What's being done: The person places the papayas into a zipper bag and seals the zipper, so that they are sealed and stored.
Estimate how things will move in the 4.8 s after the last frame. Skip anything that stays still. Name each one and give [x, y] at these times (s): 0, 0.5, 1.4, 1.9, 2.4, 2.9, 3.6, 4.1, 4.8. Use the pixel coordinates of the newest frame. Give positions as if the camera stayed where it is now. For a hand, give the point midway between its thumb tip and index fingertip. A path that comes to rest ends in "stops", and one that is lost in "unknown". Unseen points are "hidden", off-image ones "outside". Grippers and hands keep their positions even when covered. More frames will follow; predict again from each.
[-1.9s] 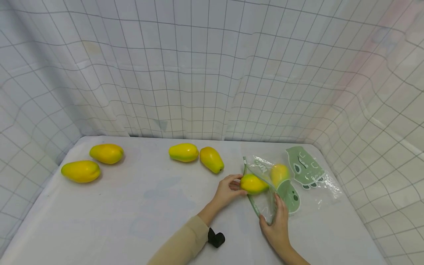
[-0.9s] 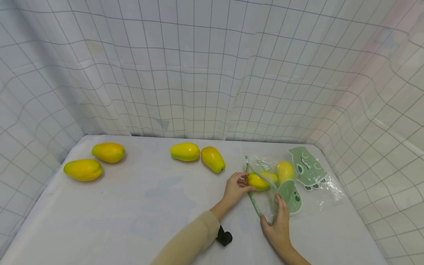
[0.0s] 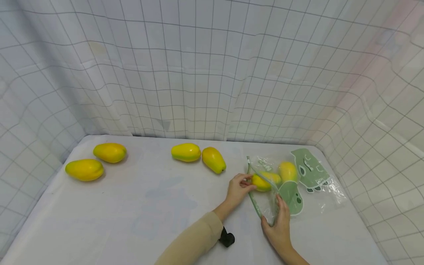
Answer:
left hand: [248, 181] [249, 180] [211, 155] [186, 147] [176, 149] stops

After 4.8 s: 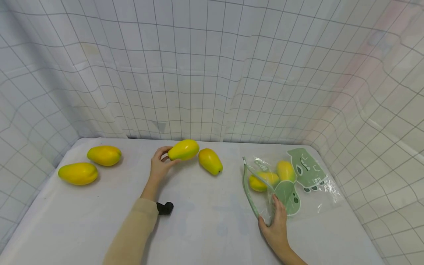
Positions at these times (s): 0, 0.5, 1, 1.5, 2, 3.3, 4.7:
yellow papaya: [184, 150] [202, 159] [222, 172] [236, 184] [242, 187] [253, 186] [261, 183]
left hand: [170, 153] [187, 162] [206, 174] [221, 184] [229, 187] [241, 183] [244, 182]

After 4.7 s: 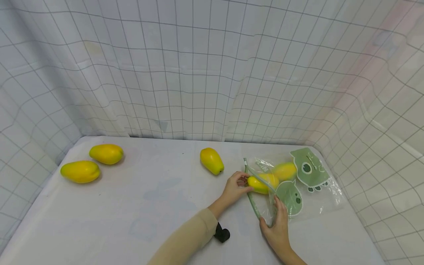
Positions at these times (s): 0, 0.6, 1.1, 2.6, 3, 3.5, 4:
left hand: [245, 182] [246, 180] [243, 179] [202, 153] [202, 156] [201, 157] [202, 160]

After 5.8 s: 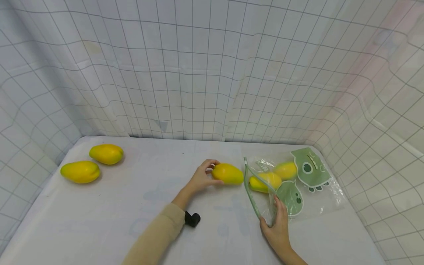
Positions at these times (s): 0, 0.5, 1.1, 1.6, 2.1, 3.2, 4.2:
yellow papaya: [228, 174] [235, 179] [242, 179] [245, 179] [247, 180] [256, 182] [260, 180]
left hand: [215, 172] [223, 177] [229, 177] [232, 178] [234, 178] [241, 179] [243, 178]

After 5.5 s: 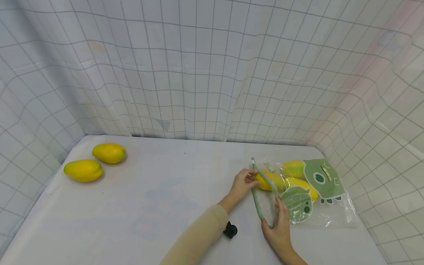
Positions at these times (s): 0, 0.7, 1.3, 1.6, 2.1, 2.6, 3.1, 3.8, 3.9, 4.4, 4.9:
left hand: [252, 178] [252, 178] [251, 176] [243, 173] [224, 166] [182, 157] [124, 154] [73, 164] [73, 164] [72, 166] [80, 169]

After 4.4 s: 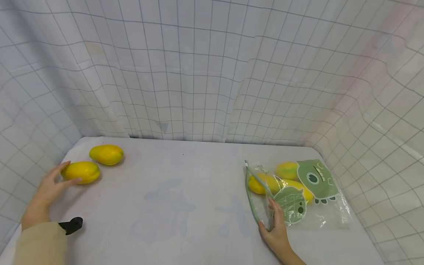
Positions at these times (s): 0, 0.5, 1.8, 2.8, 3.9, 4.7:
yellow papaya: [81, 172] [85, 174] [97, 175] [192, 167] [242, 183] [256, 187]
left hand: [68, 168] [75, 171] [82, 176] [179, 167] [230, 182] [244, 184]

